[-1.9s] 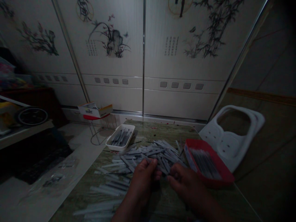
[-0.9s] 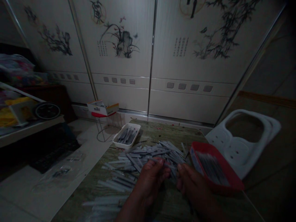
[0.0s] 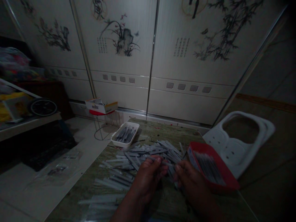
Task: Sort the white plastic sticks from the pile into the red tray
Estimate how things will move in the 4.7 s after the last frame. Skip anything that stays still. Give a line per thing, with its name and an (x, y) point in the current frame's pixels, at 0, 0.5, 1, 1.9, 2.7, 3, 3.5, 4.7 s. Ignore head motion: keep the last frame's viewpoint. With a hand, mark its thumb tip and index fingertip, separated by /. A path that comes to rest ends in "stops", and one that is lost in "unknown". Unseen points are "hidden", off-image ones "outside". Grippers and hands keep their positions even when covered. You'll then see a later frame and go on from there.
translucent white plastic stick: (166, 163) (166, 162) (165, 162) (168, 164) (170, 160) (190, 160) (194, 157) (173, 161)
left hand: (161, 159)/(161, 159) (162, 159)/(161, 159) (161, 158)/(160, 159) (162, 158)/(166, 162) (165, 161)/(168, 162) (170, 180)/(171, 183) (171, 183)/(173, 180) (155, 156)/(152, 152)
right hand: (176, 165)/(175, 175) (176, 165)/(176, 177) (176, 167)/(174, 176) (180, 163)/(180, 177) (182, 161)/(179, 167) (192, 158)/(190, 166) (195, 157)/(191, 165) (189, 163)/(186, 168)

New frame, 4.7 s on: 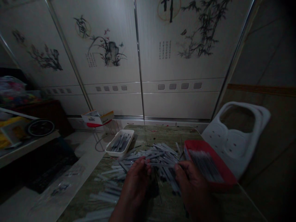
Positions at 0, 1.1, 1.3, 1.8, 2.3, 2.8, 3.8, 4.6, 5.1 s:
translucent white plastic stick: (163, 165) (154, 170) (154, 170) (154, 171) (183, 162) (204, 156) hidden hidden hidden
left hand: (146, 162)/(144, 158) (147, 161)/(146, 159) (147, 161)/(146, 159) (146, 161)/(146, 159) (144, 159)/(140, 154) (141, 159)/(139, 157) (133, 158)/(132, 157) (140, 160)/(139, 159) (146, 162)/(146, 161)
right hand: (175, 165)/(175, 171) (159, 179)/(155, 175) (160, 179)/(154, 175) (159, 178)/(155, 176) (183, 162)/(181, 159) (210, 159)/(208, 158) (177, 177)/(177, 181) (171, 182)/(172, 185) (167, 178)/(169, 183)

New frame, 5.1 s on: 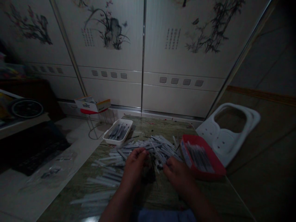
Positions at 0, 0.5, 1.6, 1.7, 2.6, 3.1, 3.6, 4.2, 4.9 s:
translucent white plastic stick: (159, 154) (143, 158) (151, 162) (151, 161) (150, 155) (136, 150) (140, 152) (145, 151) (143, 151)
left hand: (147, 150)/(146, 150) (141, 148)/(141, 149) (152, 152)/(154, 154) (150, 152)/(152, 152) (145, 149)/(147, 148) (131, 147)/(131, 146) (135, 148)/(135, 146) (140, 149)/(141, 149) (138, 149)/(139, 148)
right hand: (166, 166)/(167, 171) (161, 187)/(161, 185) (163, 175)/(163, 178) (162, 173)/(163, 179) (166, 159)/(164, 165) (177, 157)/(178, 164) (174, 157)/(176, 165) (171, 159)/(172, 166) (173, 181)/(169, 182)

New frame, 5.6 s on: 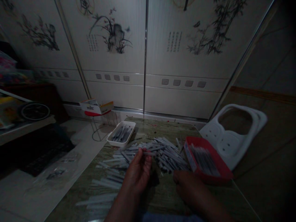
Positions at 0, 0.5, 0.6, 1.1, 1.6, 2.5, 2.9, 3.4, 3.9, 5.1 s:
translucent white plastic stick: (148, 153) (148, 154) (150, 155) (159, 160) (159, 160) (164, 168) (163, 164) (159, 160) (159, 160) (163, 159)
left hand: (142, 151)/(143, 150) (143, 151)/(144, 151) (145, 151)/(145, 151) (150, 153)/(151, 153) (151, 153)/(152, 154) (159, 157)/(161, 159) (156, 156)/(158, 157) (151, 153)/(152, 154) (151, 154)/(152, 154) (155, 155)/(155, 156)
right hand: (184, 188)/(177, 187) (176, 179)/(173, 179) (173, 175)/(171, 174) (168, 164)/(170, 166) (167, 164)/(169, 167) (170, 162)/(168, 162) (170, 161)/(168, 160) (168, 162)/(168, 163) (167, 166)/(168, 165) (169, 160)/(168, 167)

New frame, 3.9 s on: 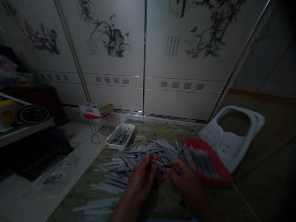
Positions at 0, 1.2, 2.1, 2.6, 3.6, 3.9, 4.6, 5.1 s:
translucent white plastic stick: (158, 163) (162, 162) (162, 162) (162, 162) (164, 164) (162, 162) (163, 163) (181, 157)
left hand: (150, 156)/(151, 157) (154, 158)/(154, 158) (154, 158)/(155, 157) (155, 158)/(155, 157) (156, 159)/(158, 157) (154, 157)/(156, 157) (156, 158)/(158, 156) (162, 165)/(163, 161)
right hand: (166, 169)/(167, 168) (168, 163)/(167, 170) (171, 162)/(170, 172) (172, 163)/(171, 174) (173, 164)/(173, 179) (172, 164)/(171, 177) (171, 162)/(169, 176) (184, 156)/(182, 161)

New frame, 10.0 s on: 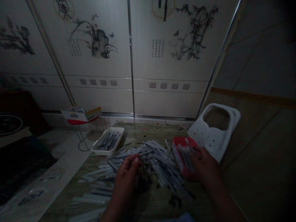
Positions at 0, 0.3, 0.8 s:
left hand: (139, 158)/(139, 157) (137, 158)/(138, 158) (133, 157)/(134, 159)
right hand: (191, 153)/(192, 148) (190, 156)/(189, 156) (174, 161)/(173, 162)

